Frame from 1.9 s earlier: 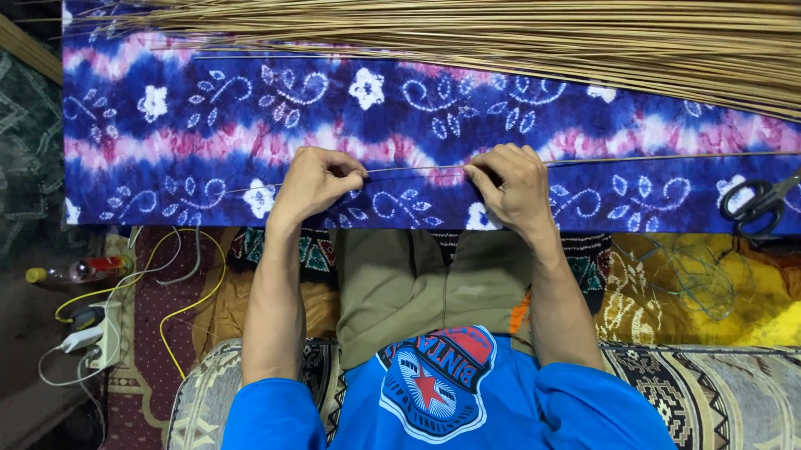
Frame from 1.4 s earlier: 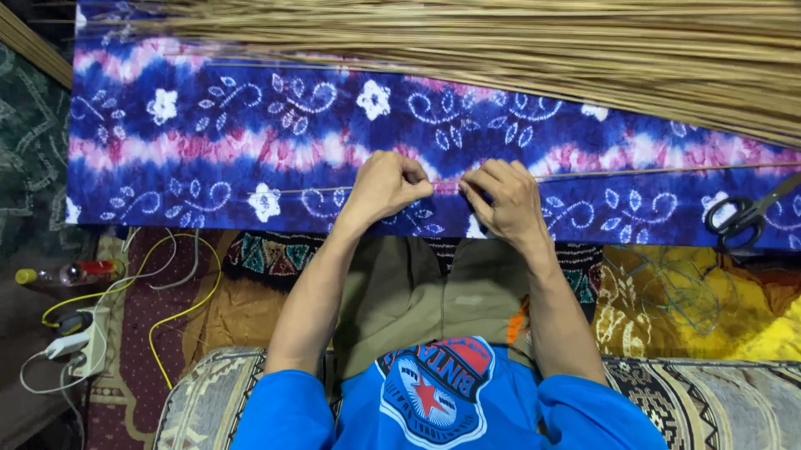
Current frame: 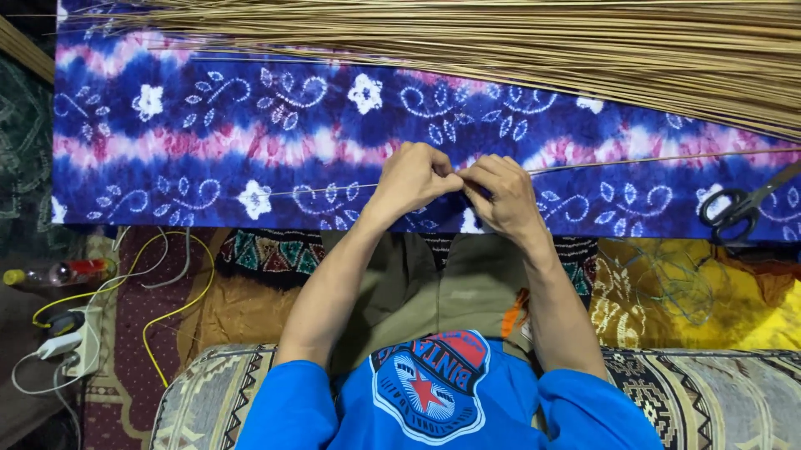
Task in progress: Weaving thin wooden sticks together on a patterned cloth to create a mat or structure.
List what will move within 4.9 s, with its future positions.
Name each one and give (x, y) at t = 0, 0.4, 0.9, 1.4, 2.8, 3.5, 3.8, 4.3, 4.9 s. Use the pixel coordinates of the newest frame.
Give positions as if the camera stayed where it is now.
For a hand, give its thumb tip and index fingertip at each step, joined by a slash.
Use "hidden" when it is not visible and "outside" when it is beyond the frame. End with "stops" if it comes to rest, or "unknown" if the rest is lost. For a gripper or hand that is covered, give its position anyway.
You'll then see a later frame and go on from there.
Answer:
left hand: (461, 183)/(452, 184) (380, 176)/(378, 177) (434, 183)/(434, 183) (388, 179)/(392, 182) (424, 186)/(420, 184) (415, 178)/(422, 181) (419, 181)/(409, 178) (420, 181)/(421, 180) (438, 181)/(440, 177)

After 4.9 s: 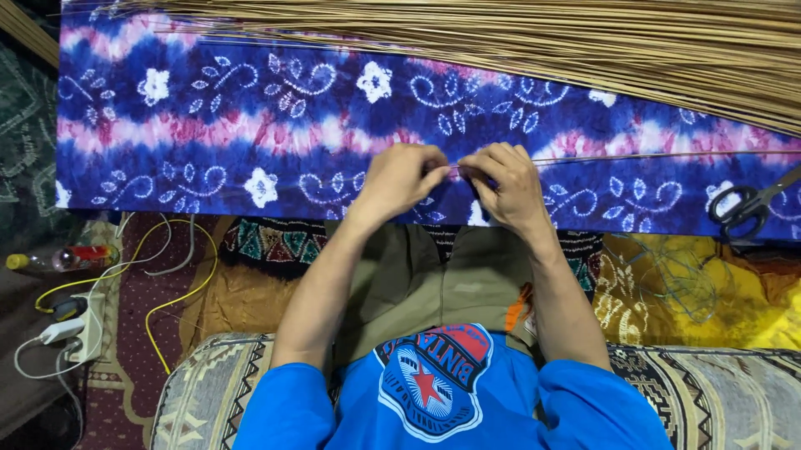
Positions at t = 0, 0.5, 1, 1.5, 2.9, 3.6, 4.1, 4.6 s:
left hand: (446, 173)/(448, 169) (451, 168)/(452, 162) (449, 168)/(449, 161) (466, 166)/(466, 165) (458, 171)/(456, 171) stops

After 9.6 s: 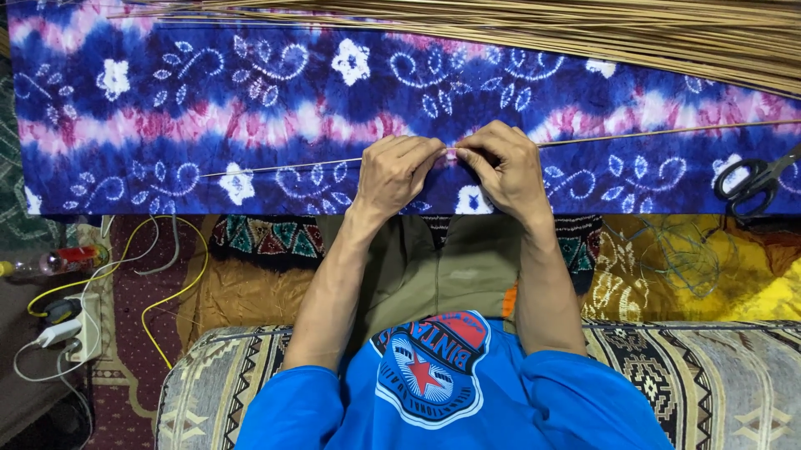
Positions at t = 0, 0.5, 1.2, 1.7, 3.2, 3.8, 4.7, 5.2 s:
right hand: (457, 149)/(458, 147) (459, 148)/(459, 146) (457, 148)/(460, 146) (458, 151)/(461, 150) (470, 134)/(473, 132) (466, 138)/(470, 136) (462, 141)/(476, 144) (461, 144)/(480, 150)

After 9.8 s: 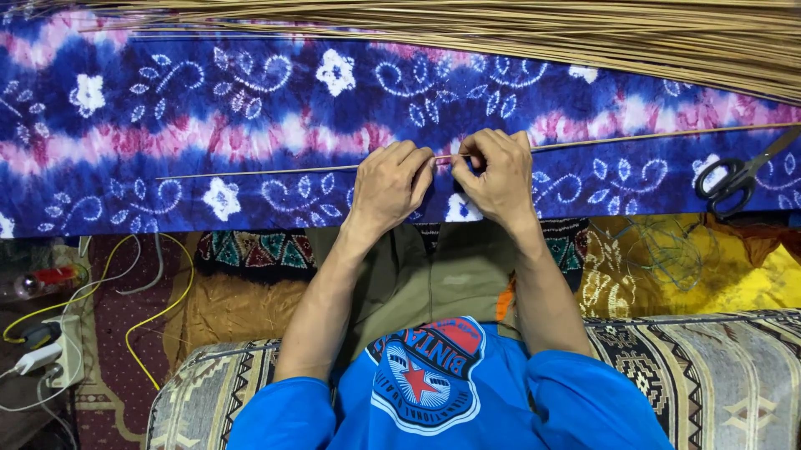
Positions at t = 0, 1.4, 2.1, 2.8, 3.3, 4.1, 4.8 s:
long thin wooden stick: (513, 150) (504, 151) (496, 149) stops
right hand: (446, 154)/(464, 159) (466, 152)/(465, 151) (463, 150)/(468, 150) (463, 150)/(474, 154) (450, 153)/(475, 157) (456, 154)/(475, 159) (467, 150)/(473, 154)

